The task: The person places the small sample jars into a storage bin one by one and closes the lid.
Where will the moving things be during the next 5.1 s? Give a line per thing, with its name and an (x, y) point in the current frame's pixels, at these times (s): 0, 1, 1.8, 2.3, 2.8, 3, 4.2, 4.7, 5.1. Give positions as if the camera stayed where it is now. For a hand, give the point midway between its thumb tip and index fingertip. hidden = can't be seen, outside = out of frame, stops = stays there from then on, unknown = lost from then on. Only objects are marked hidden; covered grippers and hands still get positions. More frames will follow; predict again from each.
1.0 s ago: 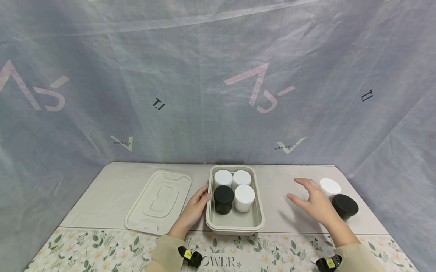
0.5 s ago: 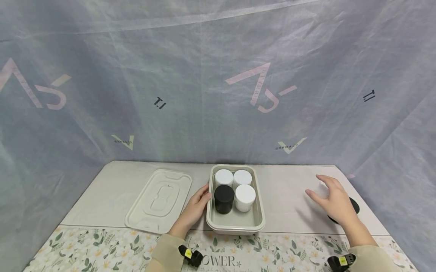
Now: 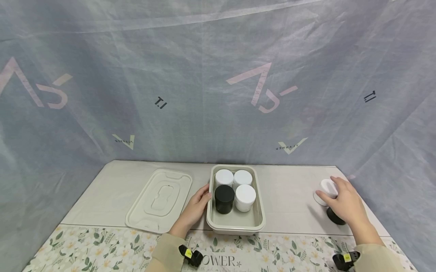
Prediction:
white sample jar: (326, 191) (324, 192) (313, 185) (299, 185) (287, 182) (281, 182) (249, 195) (238, 202) (231, 204)
right hand: (326, 184) (329, 186) (318, 180) (304, 180) (292, 179) (285, 178) (250, 188) (239, 197) (231, 203)

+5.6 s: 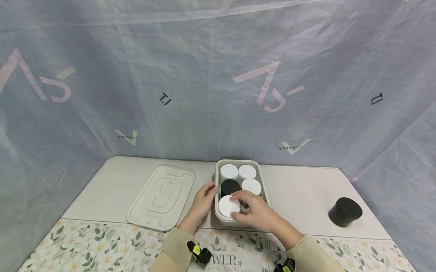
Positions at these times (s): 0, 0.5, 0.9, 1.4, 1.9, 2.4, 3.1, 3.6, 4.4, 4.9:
black sample jar: (345, 212) (345, 212) (345, 212) (345, 212) (345, 212) (345, 212) (343, 213) (335, 209) (305, 196) (285, 191)
right hand: (231, 208) (233, 207) (250, 199) (278, 193) (311, 191) (338, 196) (345, 199) (335, 196) (305, 185) (285, 182)

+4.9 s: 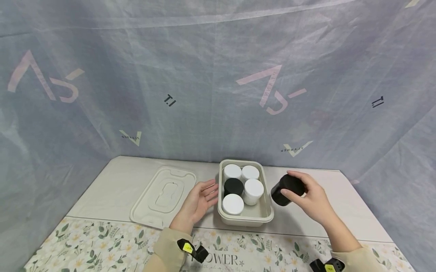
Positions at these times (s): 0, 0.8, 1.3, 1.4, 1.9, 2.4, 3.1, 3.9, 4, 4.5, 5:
black sample jar: (287, 190) (262, 202) (258, 206) (258, 206) (258, 204) (263, 208) stops
off-white bin lid: (164, 196) (164, 196) (164, 196) (164, 196) (164, 196) (164, 196) (164, 196) (169, 199) (169, 198) (174, 195) (185, 196)
right hand: (286, 182) (256, 198) (253, 205) (253, 204) (252, 196) (229, 178) (188, 191) (192, 195) (193, 195) (189, 193) (180, 179)

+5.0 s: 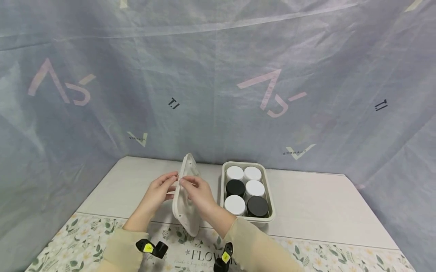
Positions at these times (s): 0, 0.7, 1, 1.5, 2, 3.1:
off-white bin lid: (186, 195) (195, 191) (197, 189) (206, 187) (222, 183) (245, 188)
left hand: (176, 174) (185, 184) (183, 185) (184, 181) (200, 173) (227, 177)
right hand: (181, 179) (202, 177) (212, 172) (225, 171) (245, 174) (267, 182)

